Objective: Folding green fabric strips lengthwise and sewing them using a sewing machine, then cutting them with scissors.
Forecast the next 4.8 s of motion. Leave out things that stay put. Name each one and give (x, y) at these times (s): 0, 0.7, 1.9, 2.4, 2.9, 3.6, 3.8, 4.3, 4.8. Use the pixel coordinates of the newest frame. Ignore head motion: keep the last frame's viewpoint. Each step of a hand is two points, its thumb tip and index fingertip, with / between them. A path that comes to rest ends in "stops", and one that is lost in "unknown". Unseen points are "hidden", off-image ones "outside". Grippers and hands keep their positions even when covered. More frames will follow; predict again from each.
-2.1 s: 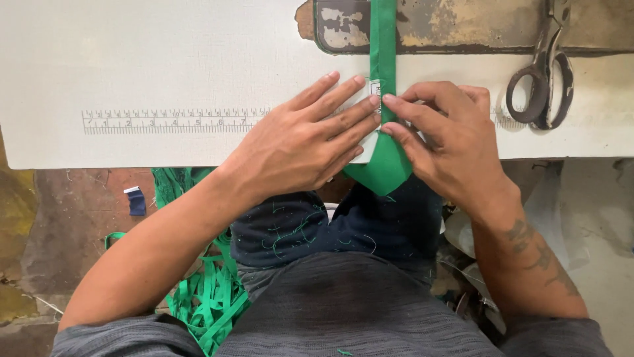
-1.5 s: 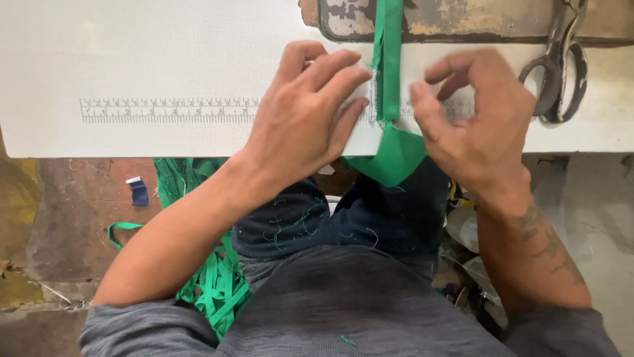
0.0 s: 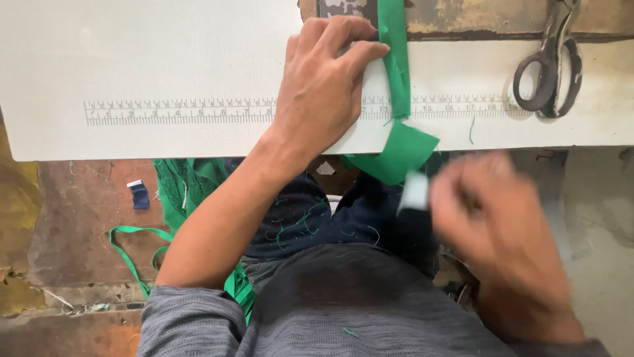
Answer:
folded green fabric strip: (393, 55) (392, 61) (405, 61) (392, 70) (393, 65) (394, 72) (394, 71) (396, 66) (396, 57)
wide green fabric strip: (401, 156) (400, 161) (415, 150) (401, 161) (403, 158) (398, 164) (398, 163) (399, 159) (391, 161)
small white label: (415, 192) (404, 118) hidden hidden hidden hidden hidden hidden hidden
left hand: (365, 59)/(381, 52) (369, 138)/(386, 114) (386, 136)/(400, 105) (377, 150)/(391, 113) (376, 144)/(389, 115) (377, 138)/(384, 115) (381, 146)/(392, 112) (384, 149)/(389, 119) (376, 151)/(378, 125)
right hand: (443, 188)/(455, 212) (409, 106)/(396, 93) (614, 162)/(627, 156) unknown

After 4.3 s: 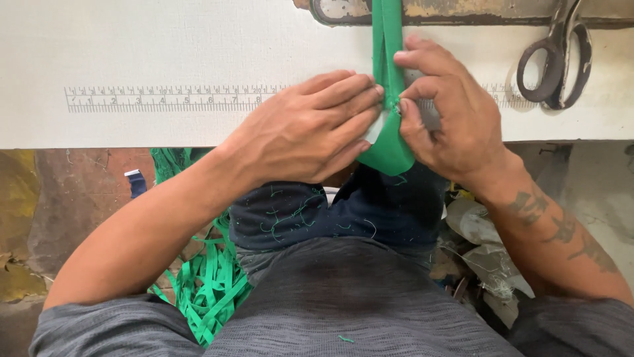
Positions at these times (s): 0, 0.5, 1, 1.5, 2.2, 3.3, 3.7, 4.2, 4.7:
folded green fabric strip: (387, 48) (388, 38) (388, 42) outside outside outside outside outside outside
wide green fabric strip: (388, 149) (380, 150) (379, 151) (384, 125) (385, 86) (373, 84) (370, 98) (357, 103) (355, 91)
large metal scissors: (559, 42) (559, 42) (559, 42) (559, 42) (559, 42) (618, 55) (443, 3) outside (623, 6)
left hand: (373, 138)/(379, 106) (365, 139)/(367, 112) (364, 142)/(366, 110) (358, 121)/(373, 69) (366, 44)/outside (376, 66)/(387, 17) (374, 74)/(384, 24) (342, 45)/(354, 27) outside
right hand: (406, 97)/(408, 93) (392, 99)/(396, 98) (386, 106)/(387, 97) (391, 84)/(387, 74) (375, 29)/(384, 2) outside (481, 1)/(490, 12) outside outside

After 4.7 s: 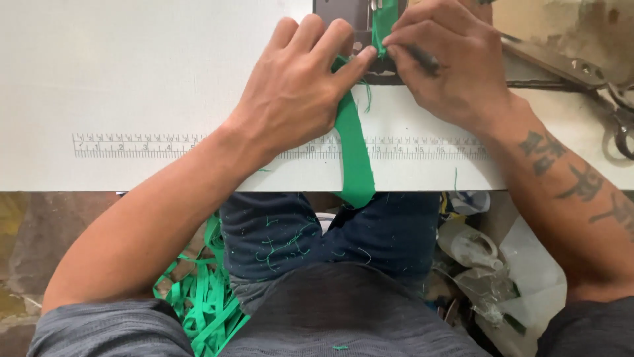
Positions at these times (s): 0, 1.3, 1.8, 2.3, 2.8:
folded green fabric strip: (384, 26) (384, 11) (391, 3) hidden hidden
wide green fabric strip: (354, 144) (346, 136) (333, 135) (293, 209) (315, 240)
left hand: (347, 64)/(370, 46) (337, 56)/(361, 33) (313, 68)/(324, 62) (305, 193)/(287, 150) (362, 256)/(355, 220)
right hand: (391, 40)/(395, 46) (383, 42)/(384, 33) (389, 45)/(404, 15) (365, 178)/(368, 172) (377, 251)/(419, 187)

